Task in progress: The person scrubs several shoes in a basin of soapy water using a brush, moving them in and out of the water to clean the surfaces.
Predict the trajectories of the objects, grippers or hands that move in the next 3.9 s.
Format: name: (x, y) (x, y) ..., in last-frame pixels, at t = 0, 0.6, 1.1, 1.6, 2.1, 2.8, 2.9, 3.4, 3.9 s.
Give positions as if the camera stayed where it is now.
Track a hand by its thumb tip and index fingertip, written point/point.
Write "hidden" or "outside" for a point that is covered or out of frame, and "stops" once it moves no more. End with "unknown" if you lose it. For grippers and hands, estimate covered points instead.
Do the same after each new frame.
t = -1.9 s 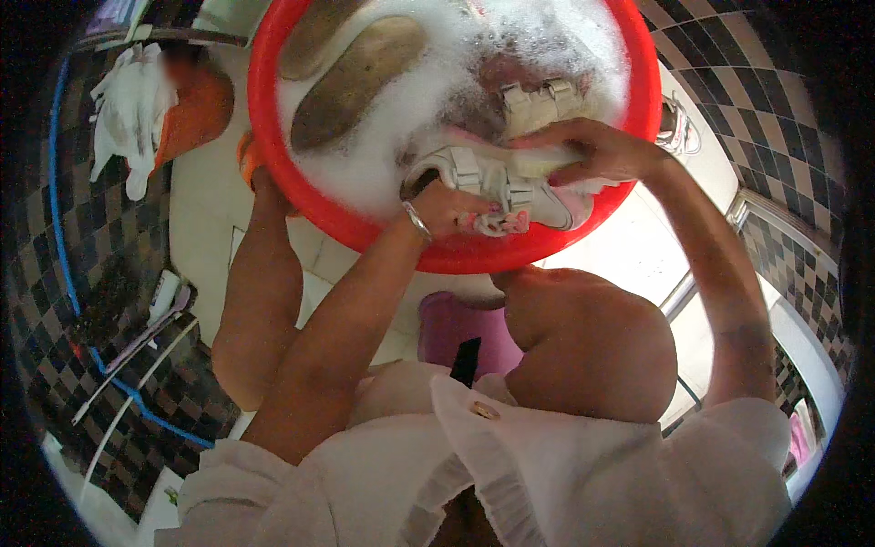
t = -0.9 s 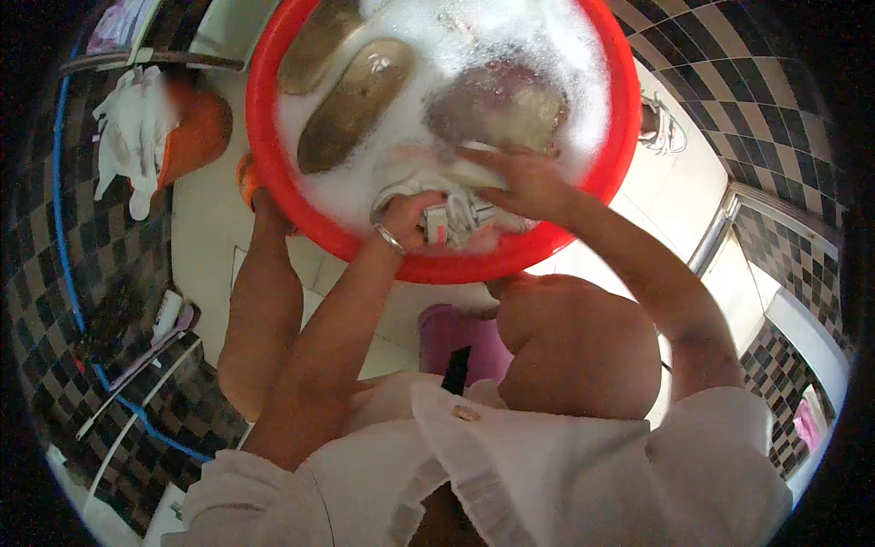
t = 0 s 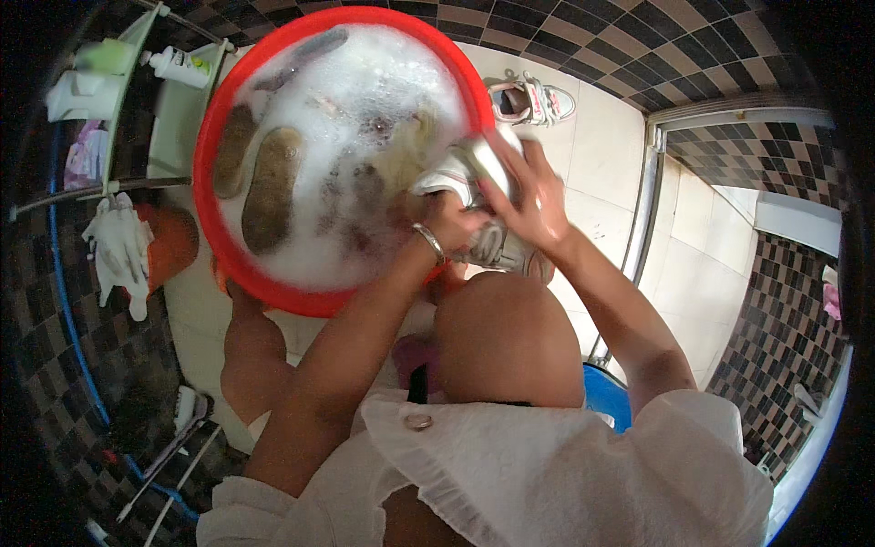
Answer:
white and pink sneaker: (489, 208) (490, 204) (357, 221) (327, 204) (346, 208) (334, 214) (337, 235) (309, 206) (320, 200)
cream scrub brush: (489, 170) (466, 89) (343, 155) (361, 158) (342, 138) (338, 131) (281, 195) (332, 156) (368, 143)
left hand: (490, 211)/(481, 180) (484, 186)/(466, 161) (371, 207)/(371, 199) (336, 183)/(327, 181) (329, 198)/(328, 184) (314, 196)/(317, 191) (322, 201)/(320, 195) (327, 214)/(325, 199) (305, 198)/(307, 190)
right hand: (488, 182)/(489, 133) (461, 113)/(463, 68) (353, 168)/(347, 119) (380, 172)/(364, 154) (325, 170)/(332, 130) (338, 163)/(341, 134) (300, 199)/(292, 159) (332, 173)/(332, 140) (362, 169)/(362, 150)

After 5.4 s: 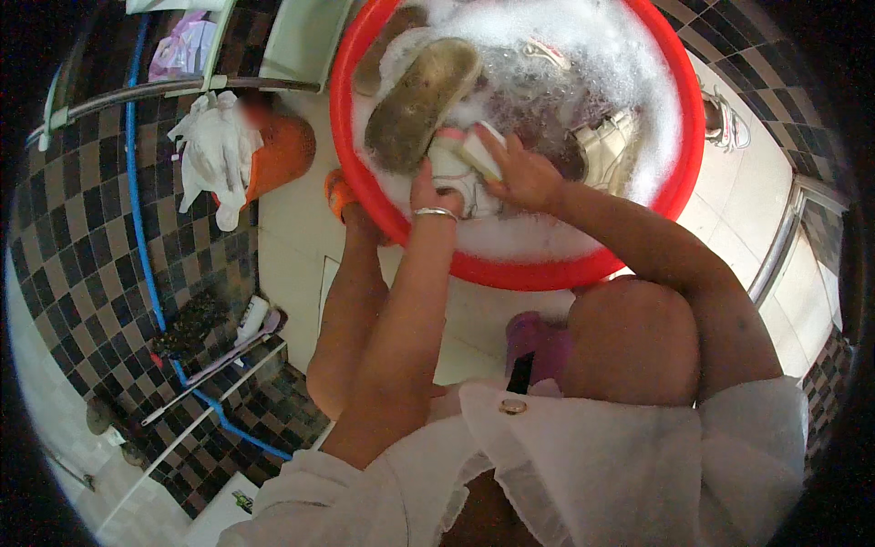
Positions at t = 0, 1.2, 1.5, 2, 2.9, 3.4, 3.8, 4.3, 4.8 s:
white and pink sneaker: (458, 175) (488, 213) (499, 206) (486, 198) (450, 231) (442, 227) (467, 216) (468, 237) (465, 234)
cream scrub brush: (485, 153) (486, 162) (504, 146) (494, 134) (452, 188) (452, 188) (482, 180) (512, 173) (548, 226)
left hand: (424, 155)/(436, 149) (488, 237)/(487, 208) (488, 225)/(483, 199) (477, 209)/(470, 186) (422, 215)/(436, 200) (406, 211)/(423, 207) (420, 210)/(432, 209) (413, 239)/(428, 233) (405, 242)/(425, 235)
right hand: (494, 187)/(486, 130) (500, 199)/(485, 145) (504, 174)/(489, 133) (497, 155)/(495, 126) (447, 191)/(442, 159) (462, 204)/(450, 158) (517, 187)/(509, 161) (510, 197)/(507, 168) (528, 204)/(522, 218)

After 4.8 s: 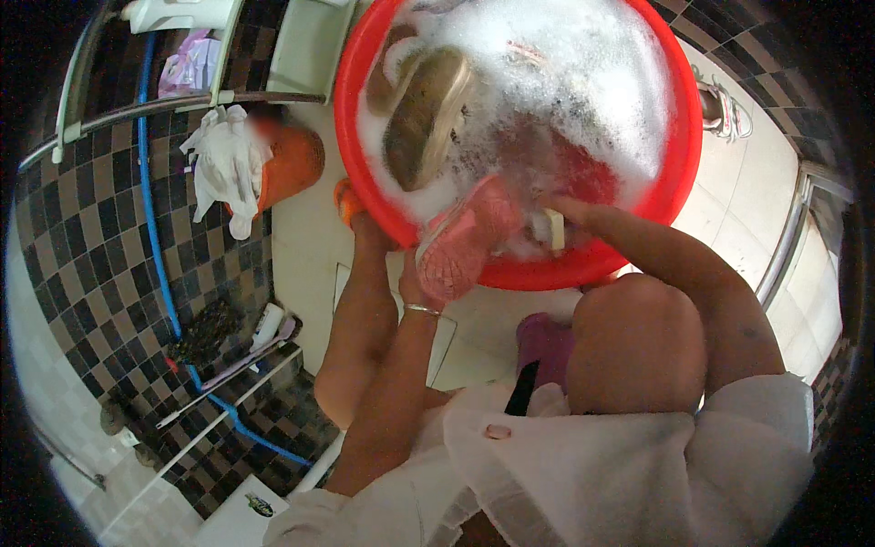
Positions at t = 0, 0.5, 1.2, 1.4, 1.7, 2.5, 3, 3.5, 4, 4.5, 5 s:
white and pink sneaker: (468, 238) (461, 210) (490, 209) (504, 183) (494, 179) (469, 183) (493, 182) (502, 193) (507, 211) (517, 172) (505, 185)
cream scrub brush: (551, 226) (523, 198) (509, 152) (551, 153) (545, 174) (521, 197) (533, 152) (540, 138) (491, 179) (533, 116) (542, 137)
left hand: (409, 247)/(429, 241) (446, 218)/(442, 224) (495, 239)/(487, 226) (506, 248)/(499, 228) (493, 242)/(487, 220) (467, 171)/(452, 168) (470, 179)/(468, 175) (480, 183)/(467, 175) (482, 155)/(495, 152) (508, 182)/(499, 157) (493, 185)/(493, 173)
right hand: (529, 204)/(524, 219) (526, 215)/(525, 172) (504, 172)/(504, 130) (533, 152)/(542, 128) (542, 161)/(539, 168) (521, 192)/(511, 188) (522, 158)/(523, 125) (544, 153)/(537, 112) (504, 184)/(503, 140) (529, 148)/(522, 102) (545, 157)/(547, 117)

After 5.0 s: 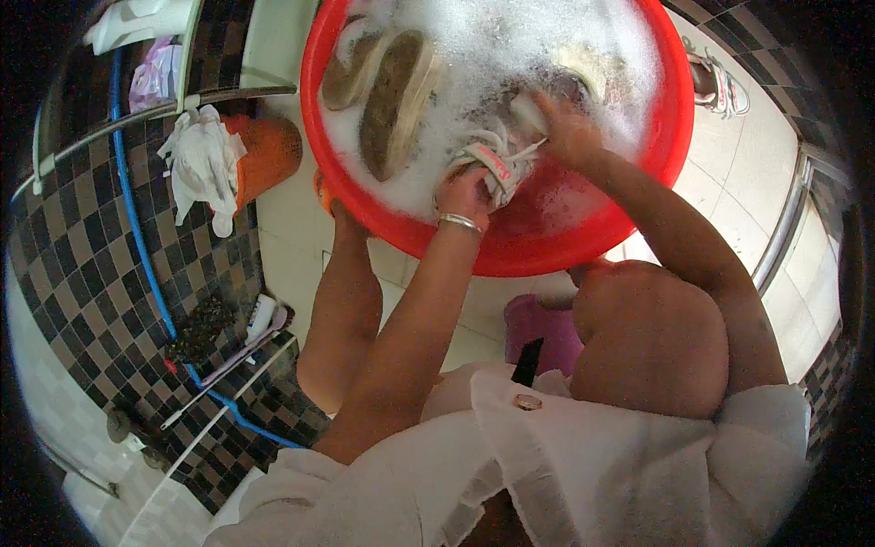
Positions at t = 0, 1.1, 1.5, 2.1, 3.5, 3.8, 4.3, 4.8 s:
white and pink sneaker: (492, 164) (483, 173) (486, 175) (485, 172) (506, 183) (514, 178) (506, 163) (504, 160)
cream scrub brush: (530, 114) hidden hidden hidden hidden (564, 111) (550, 83) (563, 92)
left hand: (479, 165)/(479, 153) (479, 182)/(485, 165) (484, 182)/(488, 168) (483, 178)/(491, 165) (475, 131)/(521, 150) (444, 147)/(513, 145) (417, 147)/(484, 129) (417, 147)/(474, 131)
right hand: (534, 134)/(535, 93) (547, 139)/(549, 115) (548, 137)/(550, 115) (551, 145)/(556, 128) (557, 119)/(559, 122) (556, 98)/(556, 99) (545, 57)/(540, 61) (552, 88)/(566, 73)

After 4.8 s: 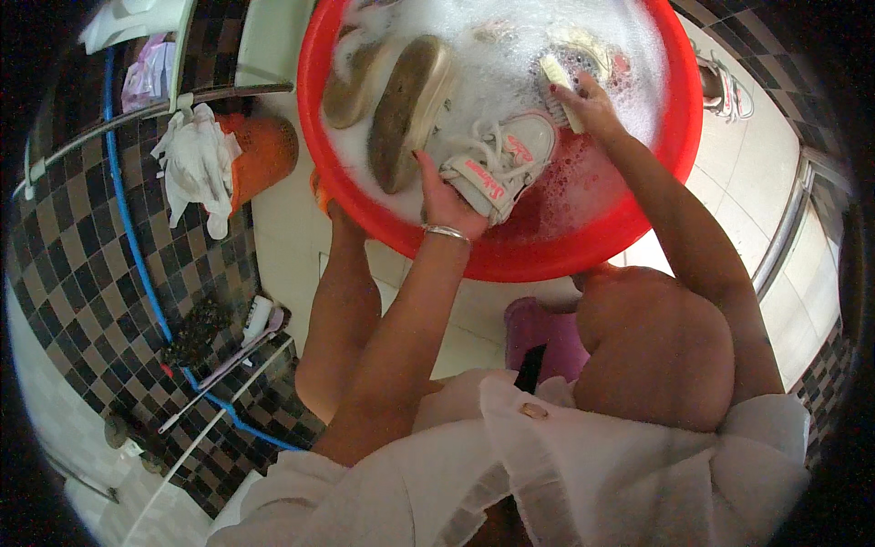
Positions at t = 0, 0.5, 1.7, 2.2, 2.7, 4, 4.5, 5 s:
white and pink sneaker: (502, 164) (492, 165) (487, 160) (488, 162) (489, 164) (491, 150) (495, 185) (483, 187)
cream scrub brush: (561, 93) (556, 93) (546, 98) (550, 99) (541, 101) (500, 99) (525, 80) (513, 97)
right hand: (551, 89)/(564, 73) (550, 105)/(562, 80) (538, 112)/(556, 82) (541, 113)/(562, 78) (528, 125)/(542, 84) (496, 126)/(492, 81) (529, 105)/(531, 61) (499, 124)/(507, 77)

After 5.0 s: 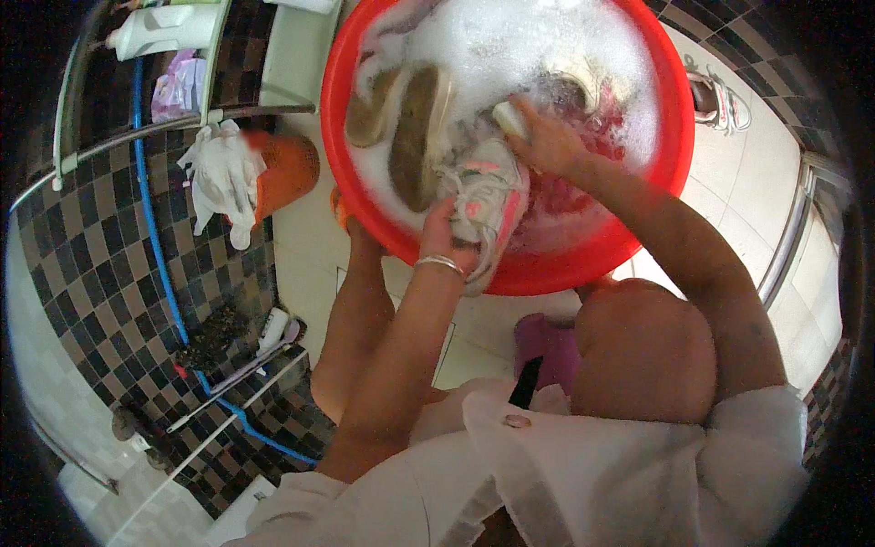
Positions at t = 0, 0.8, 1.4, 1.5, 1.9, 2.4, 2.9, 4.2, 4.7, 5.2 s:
white and pink sneaker: (485, 208) (453, 236) (523, 243) (514, 248) (512, 247) (525, 227) (491, 209) (457, 186) stops
cream scrub brush: (511, 123) (481, 208) (612, 209) (550, 197) (589, 210) (557, 154) (505, 132) (494, 171) (488, 143) (522, 193)
left hand: (450, 199)/(465, 193) (494, 244)/(487, 226) (502, 248)/(506, 234) (501, 253)/(507, 239) (492, 240)/(509, 240) (471, 224)/(497, 220) (455, 214)/(480, 205) (434, 204)/(452, 184) (429, 212)/(447, 194) (424, 208)/(445, 191)
right hand: (499, 150)/(506, 105) (505, 202)/(492, 158) (604, 216)/(577, 183) (561, 221)/(536, 185) (585, 230)/(561, 190) (546, 165)/(537, 134) (498, 156)/(489, 113) (484, 164)/(492, 123) (483, 133)/(483, 112) (508, 181)/(517, 144)

